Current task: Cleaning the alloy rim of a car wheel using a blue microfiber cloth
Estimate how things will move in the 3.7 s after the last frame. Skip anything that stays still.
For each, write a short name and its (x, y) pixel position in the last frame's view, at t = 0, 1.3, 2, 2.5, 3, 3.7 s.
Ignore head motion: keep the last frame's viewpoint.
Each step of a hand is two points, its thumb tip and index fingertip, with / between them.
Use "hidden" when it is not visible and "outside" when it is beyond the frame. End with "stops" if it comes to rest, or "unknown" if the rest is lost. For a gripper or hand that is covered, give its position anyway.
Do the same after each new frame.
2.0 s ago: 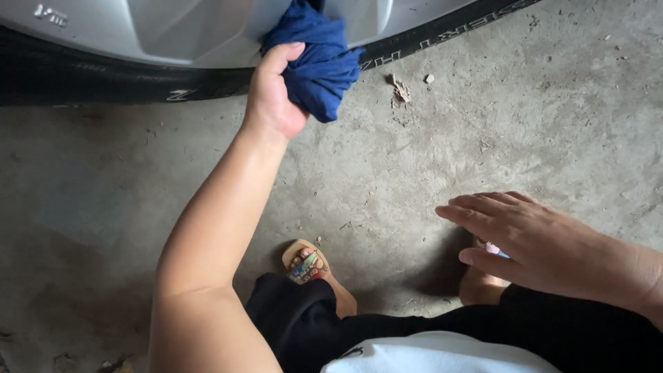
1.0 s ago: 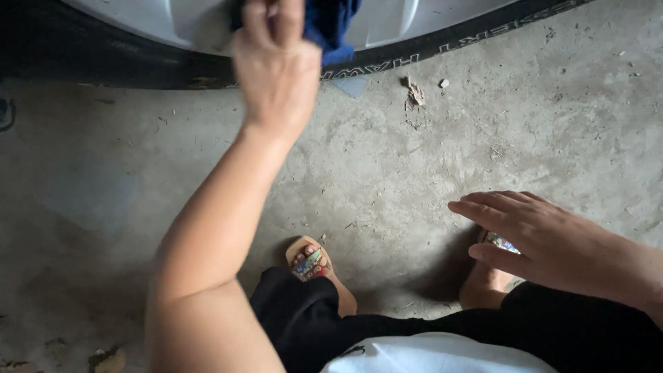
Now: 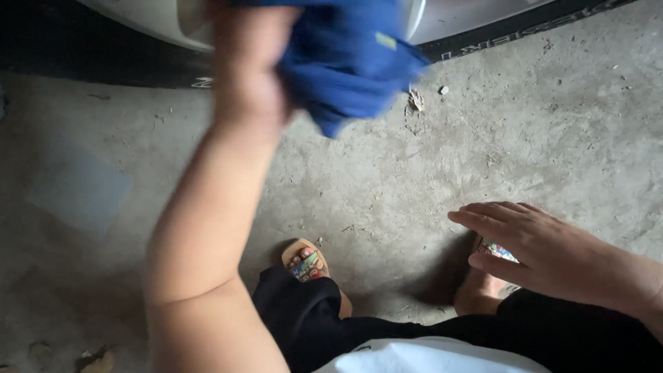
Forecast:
blue microfiber cloth: (347, 60) (292, 64) (268, 56) (264, 65) (274, 51) (120, 43)
left hand: (254, 5)/outside (295, 31)/outside (289, 84)/(284, 42) (277, 96)/(268, 55) (281, 52)/(257, 45) (146, 10)/outside

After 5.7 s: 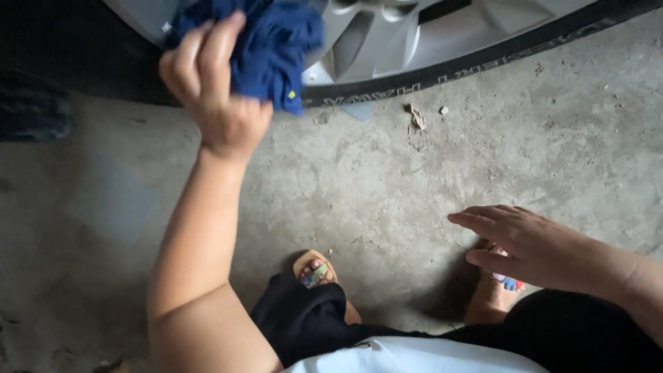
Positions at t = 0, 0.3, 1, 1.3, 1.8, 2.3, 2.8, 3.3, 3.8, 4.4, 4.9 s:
blue microfiber cloth: (261, 50) (262, 14) outside (380, 110) outside (490, 164) (511, 140) (321, 103) (269, 27) (277, 31) (272, 49)
left hand: (268, 59)/(240, 26) outside outside (364, 93)/(363, 100) outside (464, 144)/(498, 118) (372, 123)/(382, 124) (315, 90)/(295, 60) (307, 40)/(311, 43) (305, 34)/(315, 16) (293, 68)/(306, 67)
right hand: (469, 260)/(450, 218) (461, 251)/(441, 213) (459, 262)/(439, 220) (465, 263)/(444, 222) (455, 252)/(434, 214) (470, 206)/(465, 166) (540, 187)/(554, 167) (484, 236)/(476, 180) (483, 240)/(465, 195) (485, 238)/(464, 198) (488, 239)/(467, 201)

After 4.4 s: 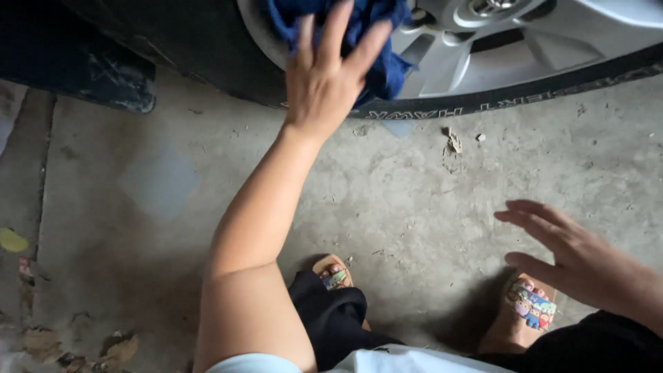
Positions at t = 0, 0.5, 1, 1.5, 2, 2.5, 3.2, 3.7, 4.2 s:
blue microfiber cloth: (347, 41) (338, 57) outside outside outside (382, 21) (415, 35) (420, 36) (406, 37)
left hand: (370, 47)/(385, 31) (352, 76)/(365, 76) (355, 9)/(374, 1) (371, 1)/outside outside (412, 46)/(415, 45) (440, 37)/(454, 34) (448, 38)/(463, 29) (426, 42)/(440, 35)
right hand: (511, 261)/(495, 219) (514, 263)/(497, 223) (506, 266)/(491, 229) (499, 260)/(484, 225) (499, 262)/(484, 227) (501, 272)/(486, 233) (498, 278)/(484, 240) (502, 275)/(487, 239) (501, 271)/(486, 236)

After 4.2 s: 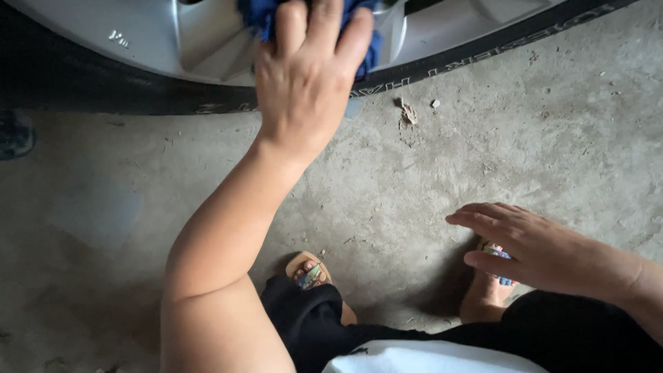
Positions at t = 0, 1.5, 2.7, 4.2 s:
blue microfiber cloth: (311, 23) (332, 32) (331, 43) outside
left hand: (338, 25)/(351, 14) (360, 40)/(368, 12) (329, 32)/outside (285, 47)/outside
right hand: (466, 260)/(447, 222) (466, 264)/(447, 227) (469, 264)/(450, 226) (390, 46)/outside

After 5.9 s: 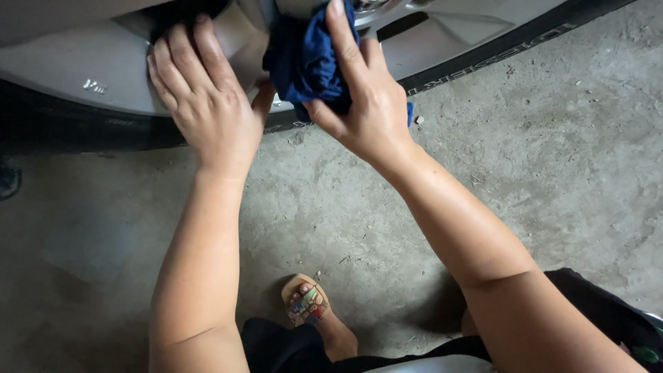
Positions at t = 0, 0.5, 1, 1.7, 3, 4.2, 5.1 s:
blue microfiber cloth: (309, 64) (373, 48) (386, 42) (331, 75) (427, 52) (421, 57) (358, 112)
right hand: (308, 103)/(338, 11) (380, 73)/(390, 12) (387, 59)/outside (319, 105)/(368, 24) (450, 60)/(491, 9) (428, 76)/(479, 35) (371, 121)/(362, 84)

